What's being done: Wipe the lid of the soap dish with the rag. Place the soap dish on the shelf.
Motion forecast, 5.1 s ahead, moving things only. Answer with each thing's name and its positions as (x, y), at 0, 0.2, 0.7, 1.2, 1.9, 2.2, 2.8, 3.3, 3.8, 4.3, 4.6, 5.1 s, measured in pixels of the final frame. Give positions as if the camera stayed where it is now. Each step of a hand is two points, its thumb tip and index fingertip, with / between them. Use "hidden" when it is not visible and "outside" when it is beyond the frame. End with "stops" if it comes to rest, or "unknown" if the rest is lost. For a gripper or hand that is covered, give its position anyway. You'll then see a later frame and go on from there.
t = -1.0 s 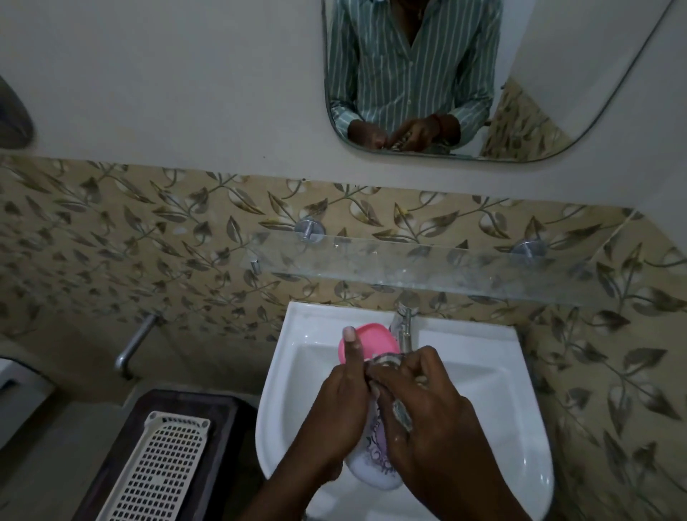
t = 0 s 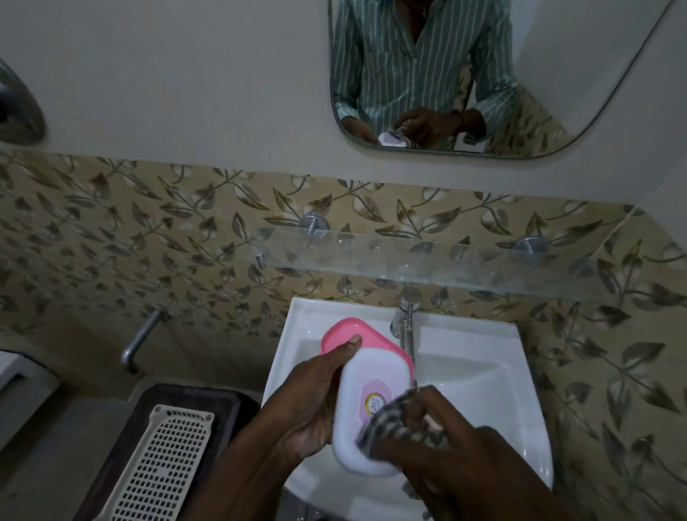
white floral soap dish lid: (370, 408) (391, 430) (372, 419) (369, 405) (385, 417) (412, 396) (390, 407) (390, 407) (386, 418) (427, 323) (436, 252) (419, 242)
pink soap dish base: (357, 338) (364, 345) (356, 337) (334, 335) (344, 345) (353, 389) (352, 404) (354, 408) (355, 432) (422, 363) (430, 282) (414, 267)
green checkered rag: (395, 425) (415, 385) (411, 422) (431, 463) (415, 469) (441, 455) (426, 458) (425, 458) (433, 465) (498, 415) (496, 296) (465, 264)
left hand: (361, 347)/(382, 367) (380, 356)/(405, 375) (362, 347)/(389, 366) (337, 339)/(362, 353) (341, 338)/(372, 364) (349, 367)/(359, 342) (350, 374)/(361, 351) (353, 380)/(367, 354) (363, 362)/(354, 386) (388, 308)/(394, 312) (406, 253)/(403, 259) (395, 245)/(381, 266)
right hand: (388, 445)/(372, 434) (405, 401)/(378, 374) (391, 401)/(374, 363) (364, 450)/(423, 459) (356, 487)/(403, 382) (383, 462)/(434, 356) (367, 473)/(407, 363) (370, 481)/(403, 370) (377, 489)/(397, 371) (458, 342)/(460, 332) (462, 249)/(474, 261) (442, 236)/(459, 237)

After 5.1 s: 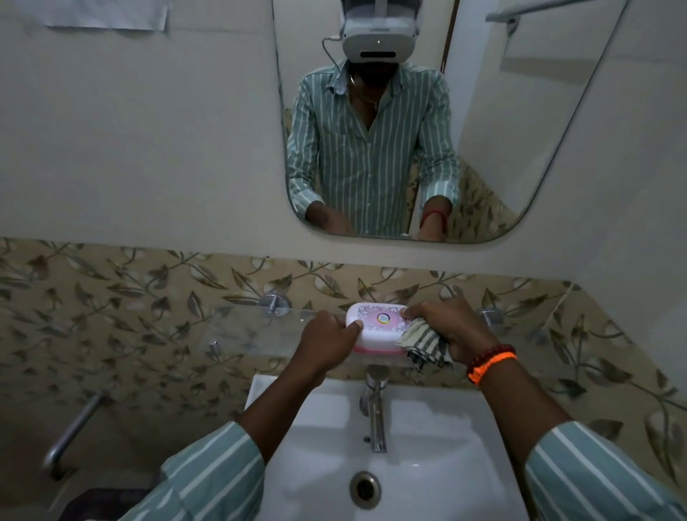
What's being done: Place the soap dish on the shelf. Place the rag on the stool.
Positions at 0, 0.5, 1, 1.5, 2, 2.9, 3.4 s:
green checkered rag: (426, 343) (429, 348) (408, 426) outside outside outside outside
left hand: (357, 325)/(342, 352) (357, 313)/(337, 336) (389, 403)/(396, 397) (150, 480)/(165, 465) outside outside outside
right hand: (402, 316)/(418, 314) (413, 304)/(416, 316) (401, 403)/(405, 356) (160, 504)/(152, 433) outside outside outside

